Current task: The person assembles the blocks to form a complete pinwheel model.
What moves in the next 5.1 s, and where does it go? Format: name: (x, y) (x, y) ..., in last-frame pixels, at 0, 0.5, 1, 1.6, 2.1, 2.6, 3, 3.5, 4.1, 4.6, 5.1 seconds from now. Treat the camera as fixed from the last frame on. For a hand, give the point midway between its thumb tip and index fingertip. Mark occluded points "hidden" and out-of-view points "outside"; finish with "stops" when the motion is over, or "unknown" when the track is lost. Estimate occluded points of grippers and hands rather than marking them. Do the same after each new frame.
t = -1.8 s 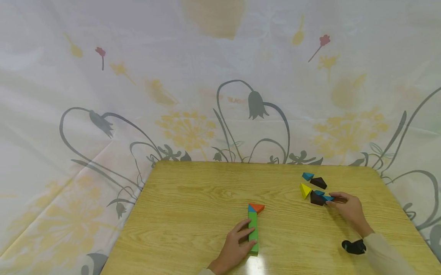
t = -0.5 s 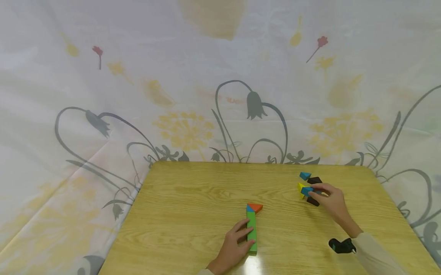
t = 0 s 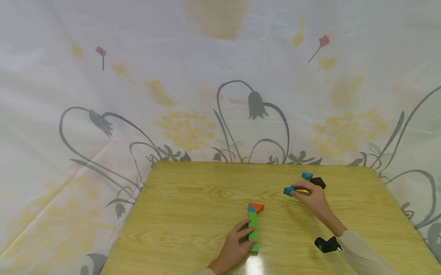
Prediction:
small blue triangular block: (289, 191) (276, 193) (264, 194) (257, 197) (254, 197) (253, 200) stops
right hand: (293, 188) (279, 189) (268, 191) (260, 194) (257, 195) (256, 196) (254, 197) (253, 199) stops

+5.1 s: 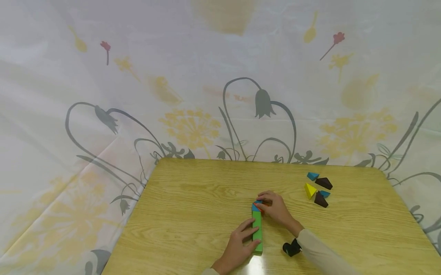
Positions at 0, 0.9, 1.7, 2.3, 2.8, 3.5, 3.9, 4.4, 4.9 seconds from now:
right hand: (257, 202) (255, 202) (257, 202) (257, 203) (257, 202) (256, 203) (256, 203) (261, 198) (275, 192)

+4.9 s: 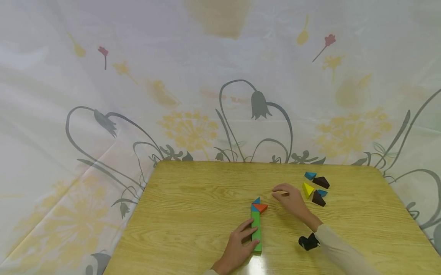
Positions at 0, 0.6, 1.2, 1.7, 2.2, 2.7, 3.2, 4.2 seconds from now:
dark brown trapezoid block: (318, 199) (318, 199) (318, 199) (319, 199) (321, 198) (322, 200) (315, 201) (292, 192)
right hand: (273, 192) (294, 189) (309, 192) (317, 196) (318, 196) (322, 199) (318, 200) (295, 190)

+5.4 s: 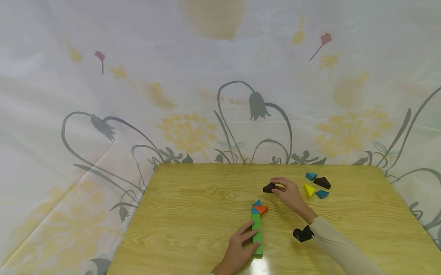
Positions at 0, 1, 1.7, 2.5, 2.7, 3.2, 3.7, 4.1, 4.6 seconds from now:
dark brown trapezoid block: (270, 188) (257, 192) (256, 196) (255, 198) stops
right hand: (272, 185) (258, 188) (255, 192) (254, 197) stops

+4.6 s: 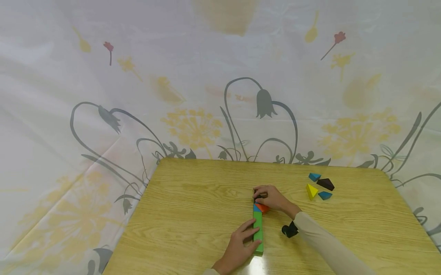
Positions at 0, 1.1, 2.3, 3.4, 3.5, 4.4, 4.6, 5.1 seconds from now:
small blue triangular block: (325, 196) (325, 196) hidden (324, 194) (325, 195) (320, 202) (314, 201) (301, 198)
right hand: (256, 198) (280, 181) (320, 189) (327, 193) (327, 194) (322, 196) (316, 195) (301, 191)

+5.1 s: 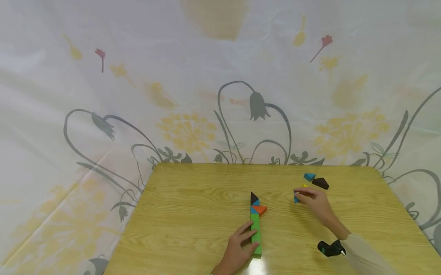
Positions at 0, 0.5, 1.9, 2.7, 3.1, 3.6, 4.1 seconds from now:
small blue triangular block: (296, 198) (281, 195) (245, 195) (238, 198) (240, 196) (243, 198) (246, 199)
right hand: (296, 191) (281, 189) (243, 191) (236, 194) (239, 191) (242, 193) (245, 195)

